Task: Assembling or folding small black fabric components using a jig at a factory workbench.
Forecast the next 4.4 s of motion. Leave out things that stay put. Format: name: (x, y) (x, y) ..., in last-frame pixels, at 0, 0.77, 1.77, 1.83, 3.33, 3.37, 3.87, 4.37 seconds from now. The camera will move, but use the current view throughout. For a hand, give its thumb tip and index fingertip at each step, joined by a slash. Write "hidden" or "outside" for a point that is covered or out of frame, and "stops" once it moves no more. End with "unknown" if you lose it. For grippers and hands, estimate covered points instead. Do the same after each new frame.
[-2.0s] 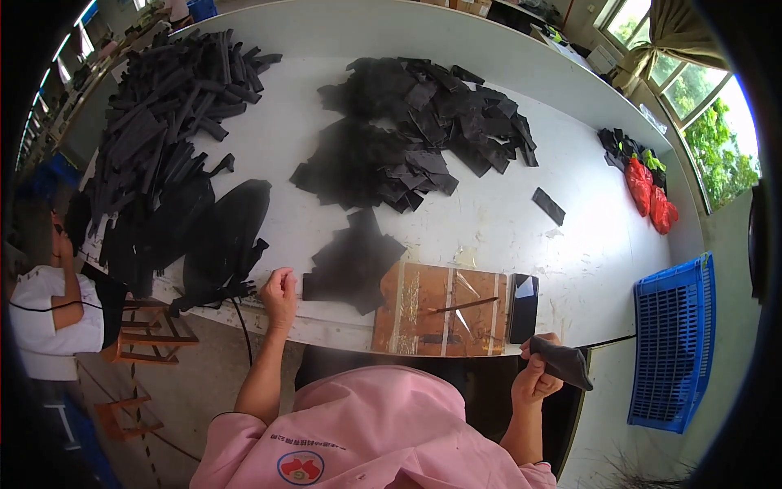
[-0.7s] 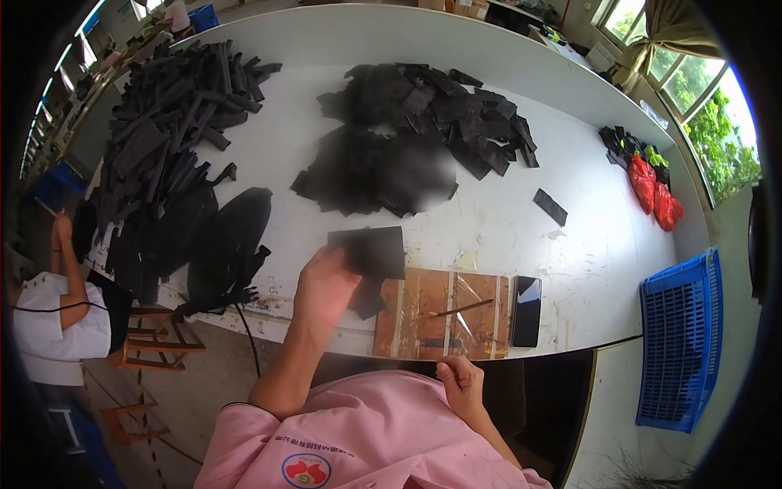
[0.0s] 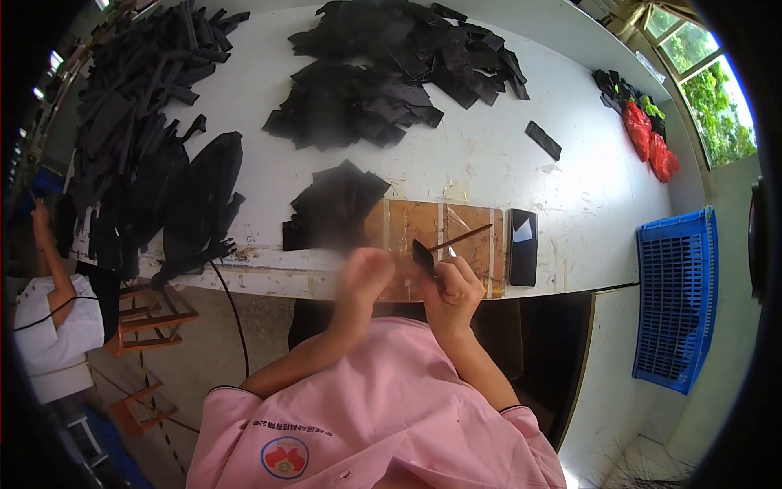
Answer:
black fabric sleeve: (424, 258) (426, 268) hidden hidden (447, 274) (449, 274) (452, 258) (464, 224)
left hand: (384, 261)/(384, 258) (413, 266)/(414, 262) (411, 266)/(406, 253) (410, 265)/(406, 250) (445, 278)/(448, 260) (447, 278)/(449, 260) (442, 257)/(449, 247) (458, 212)/(472, 205)
right hand: (418, 272)/(430, 273) (416, 281)/(425, 267) (413, 266)/(412, 254) (412, 265)/(411, 252) (459, 275)/(458, 273) (462, 275)/(461, 271) (473, 256)/(472, 261) (487, 213)/(476, 230)

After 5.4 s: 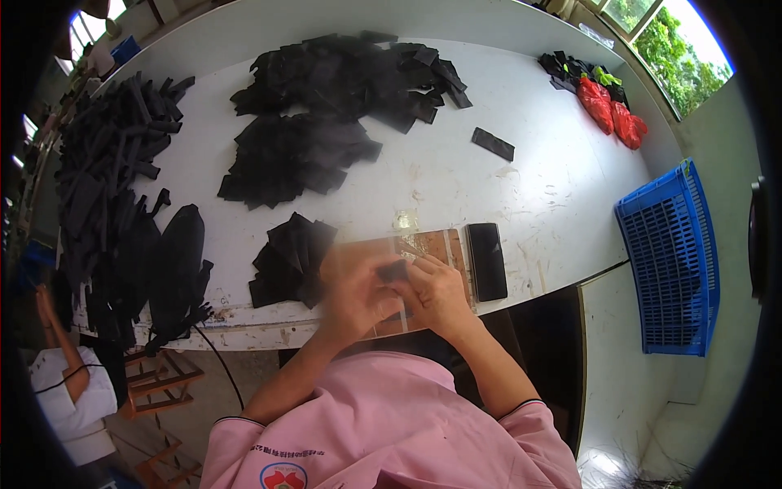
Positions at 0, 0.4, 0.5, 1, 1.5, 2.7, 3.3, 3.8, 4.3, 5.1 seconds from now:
black fabric sleeve: (393, 270) (414, 269) (418, 276) (382, 260) (402, 267) hidden hidden hidden hidden hidden
black fabric sleeve: hidden hidden hidden hidden hidden (343, 307) (386, 303) (381, 319) (368, 308) (395, 309)
left hand: (393, 285)/(400, 268) (418, 284)/(415, 271) (415, 283)/(412, 271) (344, 250)/(365, 250) (373, 253)/(383, 256) (304, 300)/(303, 288) (363, 311)/(362, 308) (371, 317)/(371, 316) (362, 316)/(357, 303) (386, 311)/(389, 296)
right hand: (394, 287)/(406, 279) (395, 286)/(397, 274) (394, 288)/(397, 279) (390, 286)/(410, 280) (401, 283)/(406, 283) (337, 337)/(341, 310) (392, 312)/(399, 314) (373, 333)/(382, 313) (380, 312)/(379, 312) (407, 298)/(406, 302)

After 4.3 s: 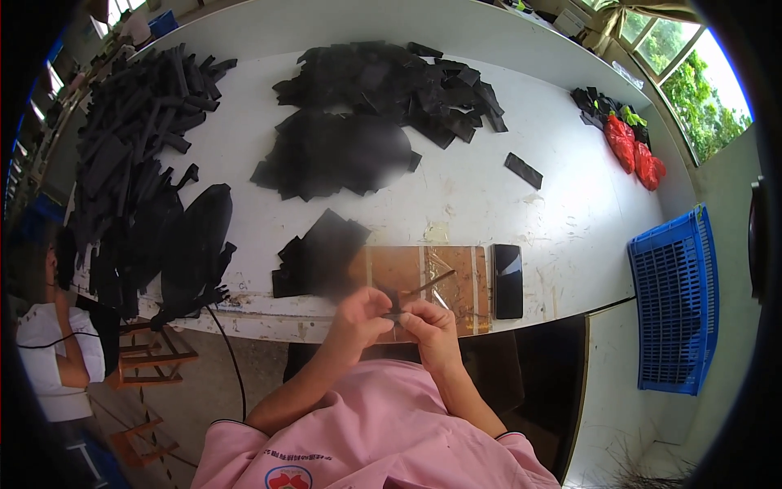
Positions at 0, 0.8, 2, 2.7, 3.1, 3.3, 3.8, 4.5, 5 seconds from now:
black fabric sleeve: (395, 311) (430, 312) (425, 273) (426, 272) (444, 277) (448, 283) (424, 281) (502, 351) hidden
black fabric sleeve: (325, 229) (325, 229) (325, 229) (325, 229) (325, 229) (325, 229) (325, 229) (331, 207) (390, 280)
left hand: (388, 318)/(384, 304) (420, 314)/(426, 299) (406, 258)/(422, 250) (431, 279)/(434, 267) (453, 288)/(453, 276) (449, 283)/(453, 273) (412, 268)/(420, 266) (322, 202)/(319, 197) (357, 285)/(357, 272)
right hand: (406, 316)/(404, 315) (442, 302)/(440, 307) (442, 258)/(436, 278) (423, 291)/(437, 287) (428, 296)/(428, 285) (431, 292)/(436, 282) (417, 294)/(435, 295) (489, 358)/(484, 375) (377, 320)/(383, 292)

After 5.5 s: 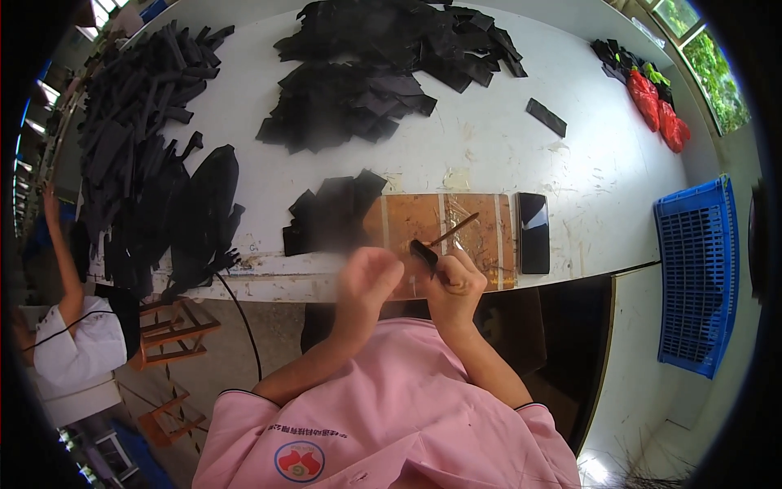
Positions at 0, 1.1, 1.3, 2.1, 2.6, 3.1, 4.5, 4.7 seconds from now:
black fabric sleeve: (424, 254) (383, 246) (411, 267) (441, 265) (455, 220) (470, 226) (606, 231) (548, 297)
left hand: (397, 266)/(395, 262) (407, 261)/(402, 251) (414, 279)/(414, 262) (435, 264)/(443, 250) (425, 206)/(452, 197) (452, 227)/(459, 214) (351, 167)/(345, 155) (358, 178)/(348, 167)
right hand: (422, 266)/(432, 267) (429, 268)/(427, 261) (427, 271)/(429, 269) (452, 264)/(456, 259) (471, 209)/(466, 229) (462, 231)/(465, 224) (557, 252)/(530, 275) (527, 308)/(514, 331)

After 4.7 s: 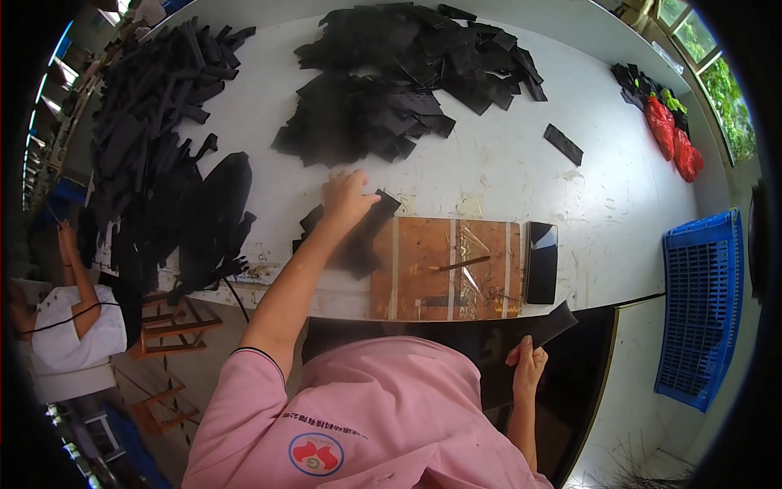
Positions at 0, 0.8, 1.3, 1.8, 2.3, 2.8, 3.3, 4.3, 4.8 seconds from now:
black fabric sleeve: hidden (358, 209) (406, 263) (415, 270) (411, 280) (408, 282) (409, 278) (469, 285) (455, 246)
left hand: (370, 195)/(361, 183) (317, 210)/(316, 212) (381, 267)/(375, 273) (398, 274)/(393, 273) (395, 279)/(395, 278) (400, 289)/(399, 285) (383, 281)/(385, 268) (449, 283)/(448, 264) (432, 234)/(446, 223)
right hand: (528, 335)/(513, 357) (387, 264)/(382, 260) (399, 268)/(410, 273) (419, 290)/(421, 281) (415, 303)/(423, 299) (410, 294)/(415, 284) (410, 293)/(408, 298) (482, 274)/(481, 286) (461, 238)/(453, 250)

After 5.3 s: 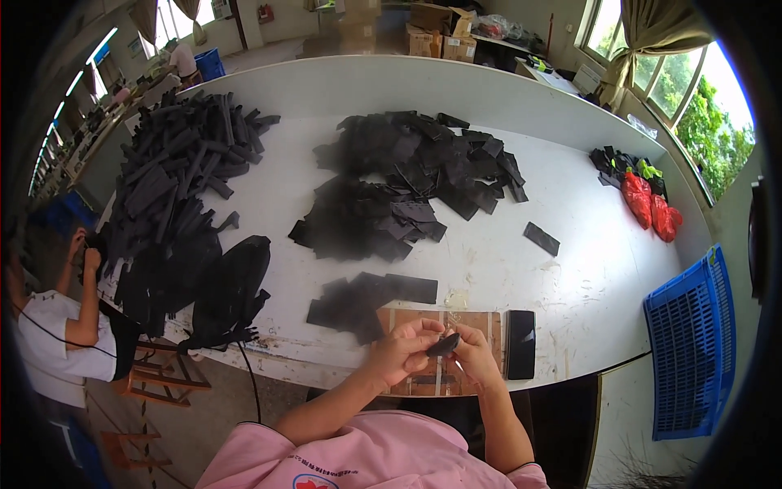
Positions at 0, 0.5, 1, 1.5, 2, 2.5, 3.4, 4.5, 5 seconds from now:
black fabric sleeve: (444, 345) (452, 344) (453, 332) (463, 338) (446, 335) (442, 334) (500, 417) hidden hidden
black fabric sleeve: (411, 289) (411, 289) (411, 289) (411, 289) (411, 289) (411, 289) (413, 287) (433, 378) (442, 373)
left hand: (431, 337)/(439, 330) (445, 340)/(453, 331) (463, 347)/(465, 338) (459, 336)/(465, 330) (439, 321)/(449, 312) (436, 322)/(447, 317) (407, 281)/(402, 275) (416, 375)/(413, 362) (432, 367)/(423, 371)
right hand: (447, 331)/(444, 344) (457, 343)/(460, 331) (447, 346)/(448, 342) (440, 349)/(440, 343) (438, 346)/(443, 342) (439, 351)/(452, 354) (486, 428)/(483, 436) (428, 379)/(425, 381) (433, 372)/(448, 380)

